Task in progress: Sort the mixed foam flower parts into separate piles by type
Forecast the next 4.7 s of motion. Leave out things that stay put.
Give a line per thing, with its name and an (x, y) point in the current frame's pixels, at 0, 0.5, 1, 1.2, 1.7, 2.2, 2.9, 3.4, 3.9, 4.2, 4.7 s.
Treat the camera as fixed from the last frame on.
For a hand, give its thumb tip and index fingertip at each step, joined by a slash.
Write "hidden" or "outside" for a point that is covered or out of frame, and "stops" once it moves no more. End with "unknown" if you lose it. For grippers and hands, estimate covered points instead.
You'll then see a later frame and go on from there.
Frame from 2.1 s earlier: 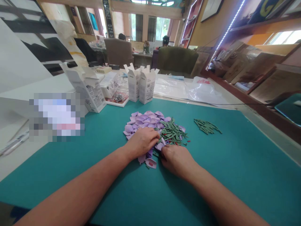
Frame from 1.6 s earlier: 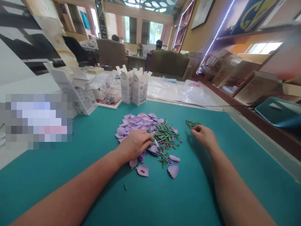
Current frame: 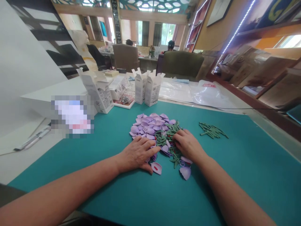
green stem piece: (173, 136) (190, 126) (215, 129) hidden hidden hidden hidden hidden hidden hidden hidden
green stem piece: hidden hidden hidden hidden hidden hidden (172, 134) (208, 128) (207, 127) hidden hidden
left hand: (153, 174)/(158, 149) (155, 173)/(160, 148) (158, 172)/(165, 148) (167, 167)/(170, 145) (163, 147)/(163, 137) (158, 141)/(161, 136) (159, 143)/(161, 138) (159, 142)/(160, 139) (158, 142)/(160, 140) stops
right hand: (176, 141)/(173, 142) (191, 129)/(190, 130) (214, 131)/(214, 127) (203, 133)/(198, 132) (206, 130)/(201, 128) (175, 137)/(171, 133) (175, 138)/(172, 138) (209, 130)/(208, 129) (209, 129)/(206, 127) (185, 130)/(184, 132) (181, 131)/(184, 134)

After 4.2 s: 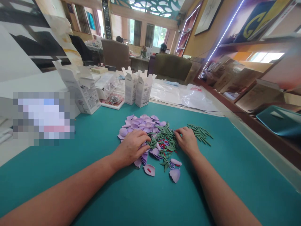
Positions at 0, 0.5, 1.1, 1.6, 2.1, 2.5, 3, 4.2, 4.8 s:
green stem piece: hidden hidden (172, 134) (172, 133) (184, 126) (202, 133) hidden hidden hidden
green stem piece: hidden hidden hidden hidden hidden hidden hidden (180, 128) (194, 127)
right hand: (175, 132)/(174, 134) (171, 133)/(174, 137) (172, 134)/(173, 137) (173, 134)/(174, 137) (186, 131)/(186, 133) (204, 133)/(203, 136) (164, 139)/(159, 137) (185, 130)/(184, 131) (197, 130)/(195, 129)

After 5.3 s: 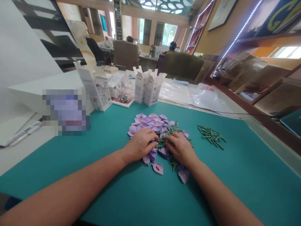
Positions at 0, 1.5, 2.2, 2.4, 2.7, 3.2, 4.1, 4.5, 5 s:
green stem piece: hidden hidden (165, 141) (190, 128) (213, 132) (211, 130) hidden hidden hidden
green stem piece: hidden hidden hidden hidden hidden hidden (171, 132) (198, 127) (213, 130)
left hand: (158, 143)/(158, 143) (159, 148)/(155, 148) (162, 144)/(160, 143) (158, 139)/(158, 138) (158, 138)/(157, 139) (159, 138)/(158, 139) (164, 135)/(164, 136) (158, 125)/(159, 126) (171, 149)/(171, 137)
right hand: (166, 142)/(162, 140) (188, 132)/(184, 132) (172, 142)/(167, 141) (195, 131)/(193, 131) (216, 134)/(216, 134) (215, 134)/(213, 131) (178, 137)/(173, 134) (201, 130)/(201, 130) (216, 133)/(214, 130)

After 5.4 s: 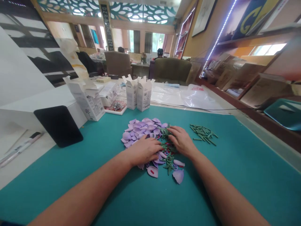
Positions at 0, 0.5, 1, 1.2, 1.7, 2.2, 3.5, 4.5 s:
lilac foam bud: (163, 154) (163, 154) (163, 154) (163, 154) (163, 154) (161, 147) (183, 147) hidden
right hand: (171, 135)/(167, 130) (166, 137)/(161, 133) (171, 138)/(165, 138) (181, 141)/(172, 143) (175, 140)/(166, 140) (171, 150)/(165, 151) (184, 143)/(182, 144) (163, 144)/(163, 145)

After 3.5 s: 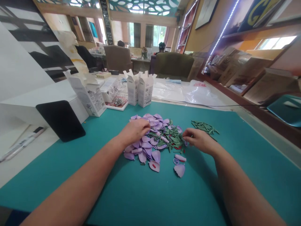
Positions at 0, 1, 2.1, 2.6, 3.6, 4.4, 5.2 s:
lilac foam bud: (181, 158) hidden (235, 147) (230, 156) stops
lilac foam bud: (185, 142) hidden (234, 146) (235, 148) hidden (225, 144) (225, 149)
left hand: (149, 129)/(149, 131) (148, 138)/(149, 139) (147, 135)/(148, 138) (147, 135)/(148, 138) (149, 135)/(149, 139) (148, 138)/(149, 139) (140, 125)/(142, 127)
right hand: (185, 139)/(184, 139) (165, 139)/(165, 140) (233, 144)/(236, 148) (198, 138)/(195, 135) (235, 140)/(243, 136) (225, 144)/(222, 143) (159, 142)/(155, 143)

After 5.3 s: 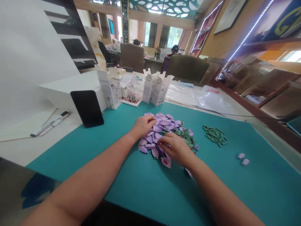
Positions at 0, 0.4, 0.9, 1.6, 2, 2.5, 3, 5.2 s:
lilac foam bud: (150, 146) (153, 142) (157, 137) (163, 136) (170, 138) (168, 138) (236, 147) hidden
lilac foam bud: hidden hidden hidden (162, 131) (168, 132) (204, 138) (238, 144) hidden
lilac foam bud: hidden hidden hidden hidden hidden (162, 132) (237, 142) hidden
left hand: (156, 121)/(156, 123) (155, 121)/(156, 123) (152, 132)/(149, 132) (161, 130)/(159, 132) (151, 131)/(150, 131) (161, 134)/(157, 136) (159, 126)/(157, 129) (149, 118)/(151, 121)
right hand: (161, 144)/(157, 145) (149, 147)/(149, 149) (160, 140)/(160, 139) (162, 130)/(163, 132) (167, 130)/(168, 129) (164, 128)/(162, 129) (236, 138)/(236, 138) (240, 140)/(236, 136)

